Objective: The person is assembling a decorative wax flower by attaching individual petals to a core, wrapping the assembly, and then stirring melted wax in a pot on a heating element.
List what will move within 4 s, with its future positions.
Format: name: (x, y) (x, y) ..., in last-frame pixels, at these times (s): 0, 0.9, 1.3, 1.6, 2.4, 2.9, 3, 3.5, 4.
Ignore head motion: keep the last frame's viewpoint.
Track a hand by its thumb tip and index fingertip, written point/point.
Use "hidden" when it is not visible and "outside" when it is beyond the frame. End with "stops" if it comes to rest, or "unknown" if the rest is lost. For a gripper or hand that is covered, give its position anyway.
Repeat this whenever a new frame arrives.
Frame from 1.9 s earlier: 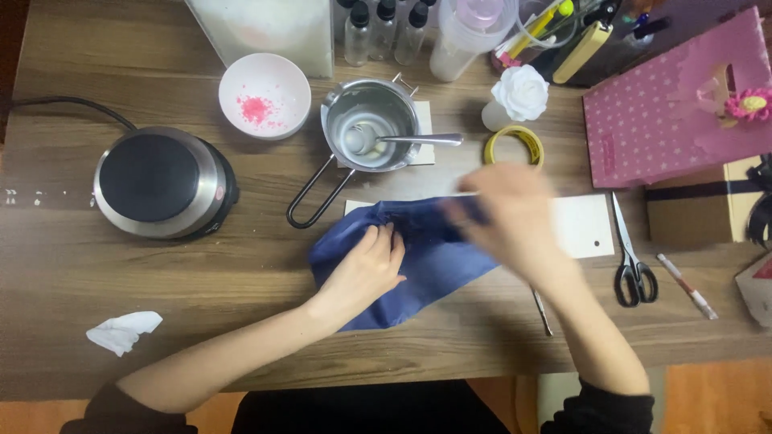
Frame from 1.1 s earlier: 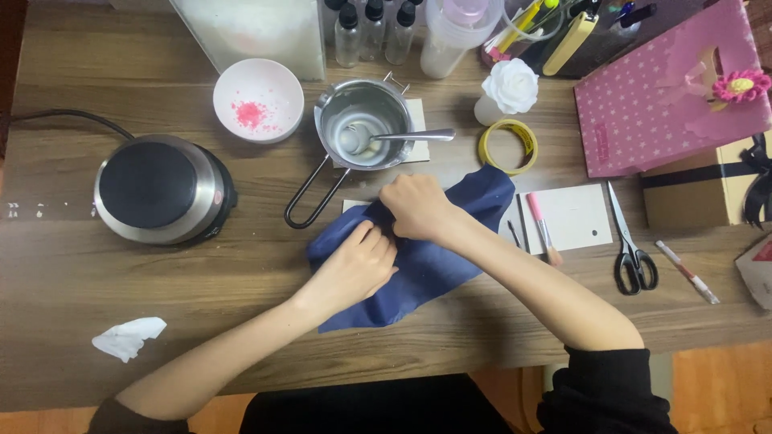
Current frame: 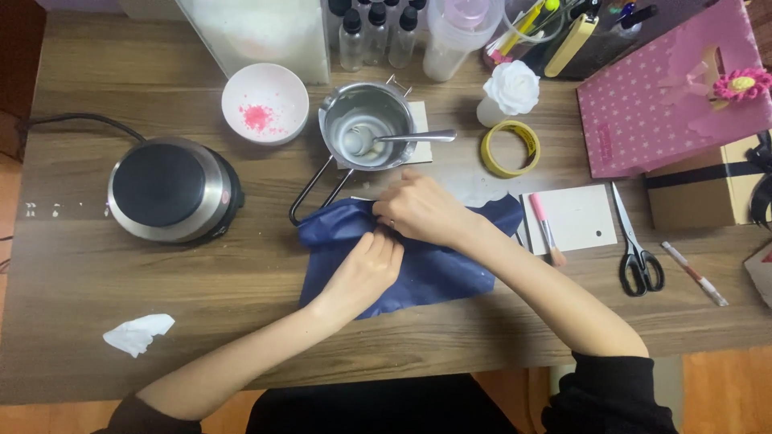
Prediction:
left hand: (390, 249)/(389, 253) (391, 259)/(391, 259) (390, 258)/(389, 259) (395, 260)/(391, 259) (398, 261)/(398, 261) (402, 262)/(394, 253) (408, 267)/(400, 254) (401, 257)/(396, 249) (396, 253)/(392, 251)
right hand: (382, 220)/(390, 217) (393, 218)/(385, 226) (399, 219)/(396, 225) (398, 218)/(398, 226) (409, 232)/(409, 228) (408, 242)/(411, 224) (410, 237)/(409, 224) (401, 224)/(397, 213) (423, 247)/(420, 244)

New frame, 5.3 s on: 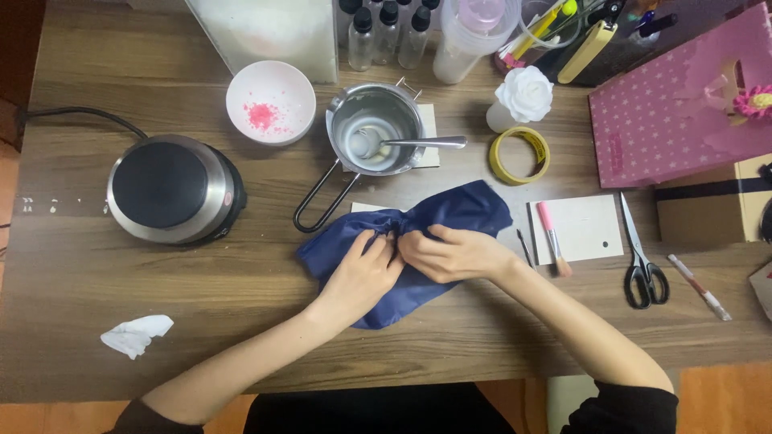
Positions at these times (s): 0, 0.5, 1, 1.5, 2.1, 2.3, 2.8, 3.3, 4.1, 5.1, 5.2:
left hand: (393, 259)/(399, 256) (389, 262)/(398, 256) (382, 260)/(399, 254) (388, 264)/(394, 251) (385, 254)/(382, 249) (383, 257)/(376, 247) (372, 250)/(383, 248) (380, 255)/(391, 253) (380, 226)/(377, 226) stops
right hand: (410, 247)/(415, 250) (423, 246)/(415, 242) (430, 229)/(421, 229) (431, 267)/(418, 258) (394, 245)/(400, 248) (395, 244)/(403, 249) (398, 271)/(404, 254) (408, 259)/(405, 252) (412, 234)/(412, 213) stops

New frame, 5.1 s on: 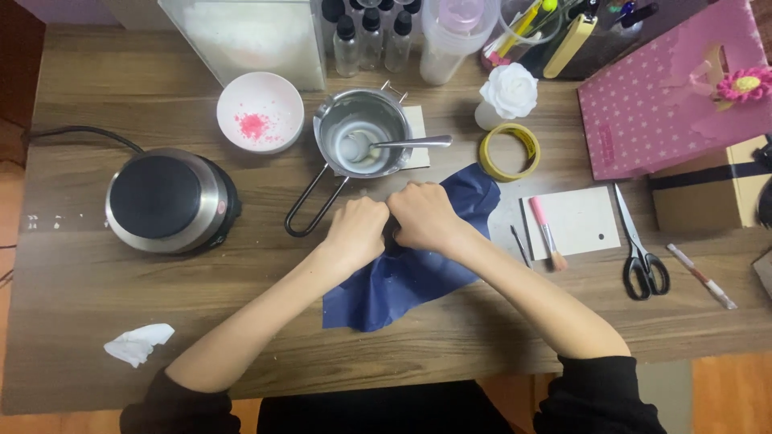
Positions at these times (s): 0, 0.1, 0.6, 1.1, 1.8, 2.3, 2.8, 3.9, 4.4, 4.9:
dark blue wrapping sheet: (404, 256) (404, 254) (396, 251) (395, 249) (396, 246) (395, 248) (392, 250) (406, 246) (420, 239) (385, 248)
steel melting pot with black handle: (362, 134) (362, 134) (362, 134) (362, 134) (362, 134) (362, 134) (362, 134) (362, 142) (332, 148) (184, 194)
metal spoon: (396, 143) (396, 143) (396, 143) (396, 143) (396, 143) (396, 143) (396, 143) (396, 143) (378, 154) (249, 178)
left hand: (372, 231)/(372, 228) (372, 229)/(372, 225) (376, 261)/(388, 243) (381, 248)/(380, 244) (373, 249)/(386, 239) (371, 254)/(385, 240) (364, 252)/(381, 243) (365, 259)/(368, 266) (370, 247)/(374, 253) (240, 306)/(223, 334)
right hand: (407, 230)/(406, 219) (404, 231)/(405, 219) (405, 248)/(403, 248) (388, 239)/(392, 239) (403, 220)/(411, 222) (403, 232)/(393, 229) (392, 234)/(390, 235) (332, 182)/(335, 170) (315, 212)/(311, 195) (210, 287)/(209, 270)

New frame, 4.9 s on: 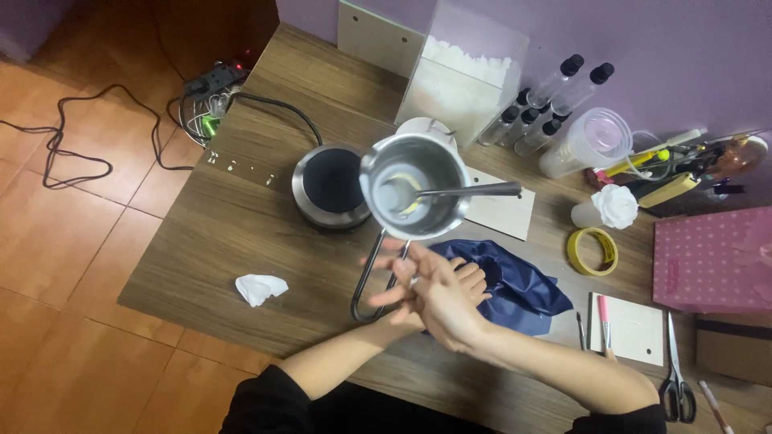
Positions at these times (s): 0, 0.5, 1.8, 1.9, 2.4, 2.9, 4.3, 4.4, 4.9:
dark blue wrapping sheet: (495, 285) (489, 289) (478, 291) (478, 291) (478, 291) (478, 291) (470, 293) (470, 295) (463, 296)
steel melting pot with black handle: (415, 186) (378, 204) (468, 233) (463, 234) (429, 219) (334, 177) (336, 161) stops
metal spoon: (449, 192) (417, 204) (492, 246) (487, 247) (482, 227) (376, 160) (414, 163) stops
left hand: (391, 285)/(373, 301) (451, 261)/(447, 262) (448, 335)/(441, 347) (443, 334)/(437, 345) (417, 325)/(412, 341) (345, 266)/(353, 274) (492, 261)/(498, 246) (489, 262)/(492, 249) (484, 254)/(480, 255)
right hand: (403, 260)/(386, 247) (366, 285)/(350, 274) (491, 322)/(478, 316) (526, 290)/(520, 307) (514, 230)/(499, 221) (413, 156)/(396, 155) (506, 278)/(519, 259) (509, 281)/(522, 268) (495, 262)/(510, 264)

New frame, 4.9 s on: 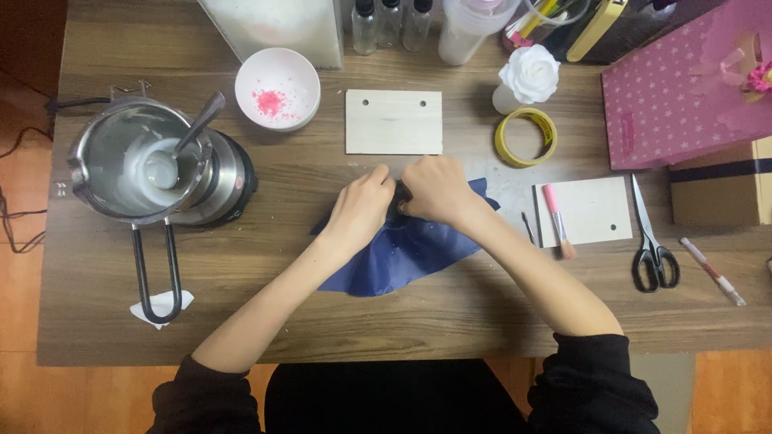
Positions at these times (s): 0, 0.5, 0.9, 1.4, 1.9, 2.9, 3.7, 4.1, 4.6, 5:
dark blue wrapping sheet: (398, 239) (402, 230) (405, 223) (460, 210) (467, 230) (440, 254) (436, 254) (432, 255) (419, 251) (381, 228)
left hand: (386, 195)/(382, 197) (355, 229)/(342, 204) (330, 198)/(332, 195) (341, 155)/(348, 140) (376, 263)/(365, 228) (384, 218)/(343, 156) (386, 213)/(365, 142) (382, 214)/(371, 144) (377, 193)/(338, 120) (338, 201)/(335, 186)
right hand: (404, 198)/(420, 195) (424, 181)/(428, 181) (456, 172)/(452, 176) (522, 151)/(524, 161) (390, 220)/(376, 194) (390, 209)/(391, 165) (398, 208)/(395, 172) (398, 208)/(399, 181) (415, 187)/(414, 167) (372, 129)/(381, 103)

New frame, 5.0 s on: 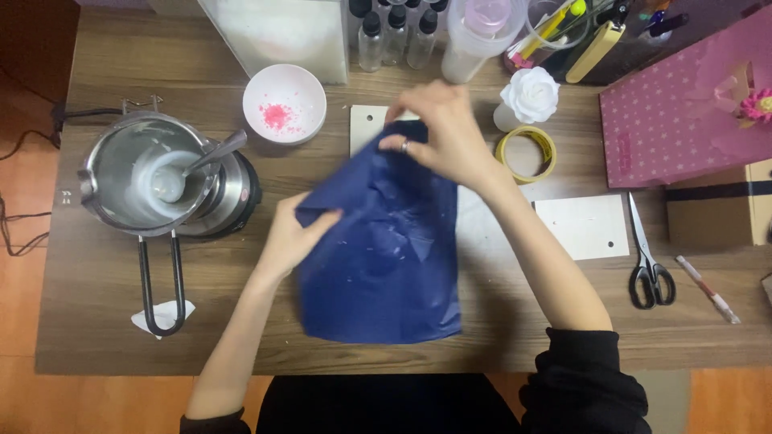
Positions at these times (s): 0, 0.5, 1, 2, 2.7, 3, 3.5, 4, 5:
left hand: (343, 215)/(340, 200) (328, 204)/(317, 176) (394, 261)/(399, 234) (413, 260)/(404, 236) (406, 255)/(405, 233) (404, 255)/(402, 234) (414, 261)/(401, 232) (416, 261)/(403, 232) (399, 250)/(394, 232)
right hand: (379, 146)/(388, 122) (402, 254)/(397, 231) (402, 248)/(399, 229) (422, 212)/(431, 184) (418, 212)/(432, 214) (398, 210)/(419, 191) (402, 218)/(424, 208) (407, 217)/(420, 194) (403, 230)/(402, 222)

